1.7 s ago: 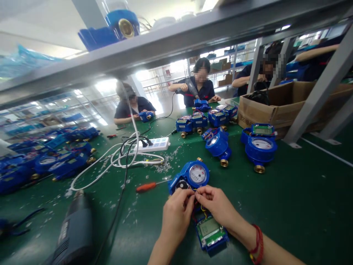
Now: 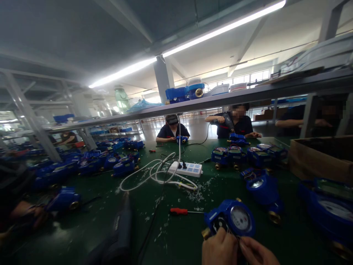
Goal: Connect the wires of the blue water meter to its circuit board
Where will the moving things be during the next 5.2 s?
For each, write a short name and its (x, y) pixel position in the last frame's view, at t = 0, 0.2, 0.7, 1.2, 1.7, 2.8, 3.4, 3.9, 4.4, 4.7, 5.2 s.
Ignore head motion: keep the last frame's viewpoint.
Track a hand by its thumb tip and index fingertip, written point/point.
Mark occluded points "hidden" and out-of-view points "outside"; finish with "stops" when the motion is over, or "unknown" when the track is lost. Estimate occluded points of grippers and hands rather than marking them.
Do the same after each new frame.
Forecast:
left hand: (232, 242)/(234, 247) (232, 245)/(235, 249) (235, 243)/(239, 249) (235, 244)/(240, 250) (235, 243)/(238, 250) (222, 231)/(224, 231) (196, 216)/(193, 210) (207, 263)/outside outside (236, 246)/(236, 242) (237, 242)/(237, 242)

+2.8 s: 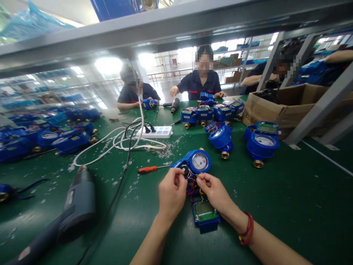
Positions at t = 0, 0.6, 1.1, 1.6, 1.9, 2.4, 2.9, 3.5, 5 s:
left hand: (182, 175)/(184, 174) (160, 169)/(156, 165) (171, 198)/(174, 199) (197, 240)/(200, 236) (191, 182)/(193, 179) (194, 179)/(194, 179) stops
right hand: (196, 178)/(197, 184) (222, 181)/(219, 180) (226, 197)/(223, 195) (245, 252)/(239, 252) (204, 186)/(201, 183) (199, 180)/(199, 181) (198, 176)/(198, 178) stops

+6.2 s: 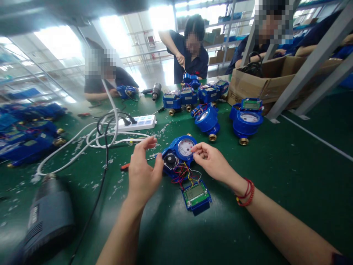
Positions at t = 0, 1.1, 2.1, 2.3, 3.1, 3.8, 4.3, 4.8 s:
green LCD circuit board in blue holder: (196, 196) (199, 195) (201, 196) (202, 194) (200, 194) (201, 190) hidden hidden
left hand: (160, 155)/(156, 143) (183, 187)/(185, 198) (188, 169)/(193, 165) (194, 170)/(197, 170) (195, 169)/(196, 172) (193, 167)/(195, 168) unknown
right hand: (195, 156)/(192, 153) (200, 176)/(198, 178) (199, 171)/(197, 174) (200, 169)/(198, 173) (200, 171)/(198, 171) (201, 168)/(198, 169) unknown

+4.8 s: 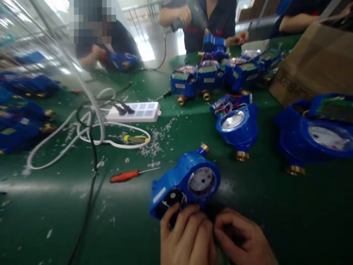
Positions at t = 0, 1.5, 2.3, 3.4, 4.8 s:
blue water meter with wires: (188, 185) (193, 214) (192, 209) (189, 199) (191, 196)
left hand: (205, 228)/(215, 227) outside (207, 256)/(213, 254) (170, 248)/(172, 264) (191, 256)/(191, 263)
right hand: (216, 232)/(215, 239) outside/(218, 257) (216, 263)/(213, 252) (208, 247)/(206, 238) (206, 251)/(203, 247)

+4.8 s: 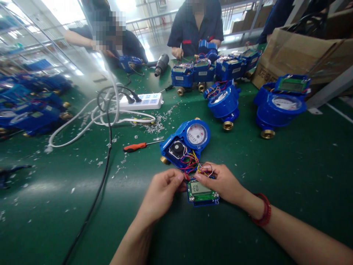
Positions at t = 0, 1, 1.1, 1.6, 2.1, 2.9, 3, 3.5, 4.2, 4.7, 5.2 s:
right hand: (197, 176)/(195, 178) (198, 173)/(195, 173) (199, 172)/(198, 174) (203, 160)/(202, 169) (214, 157)/(207, 162) (201, 178)/(200, 166) (201, 175)/(201, 165) (203, 167)/(203, 165) (203, 175)/(201, 169) (201, 169)/(203, 168) (202, 177)/(198, 171)

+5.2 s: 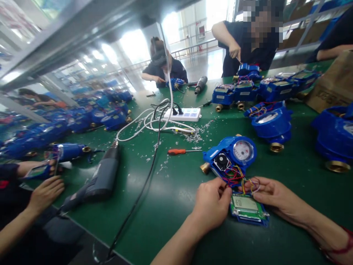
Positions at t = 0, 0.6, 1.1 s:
green LCD circuit board in blue holder: (248, 207) (246, 214) (249, 207)
right hand: (250, 193)/(243, 185) (244, 191)/(244, 193) (250, 189)/(250, 192)

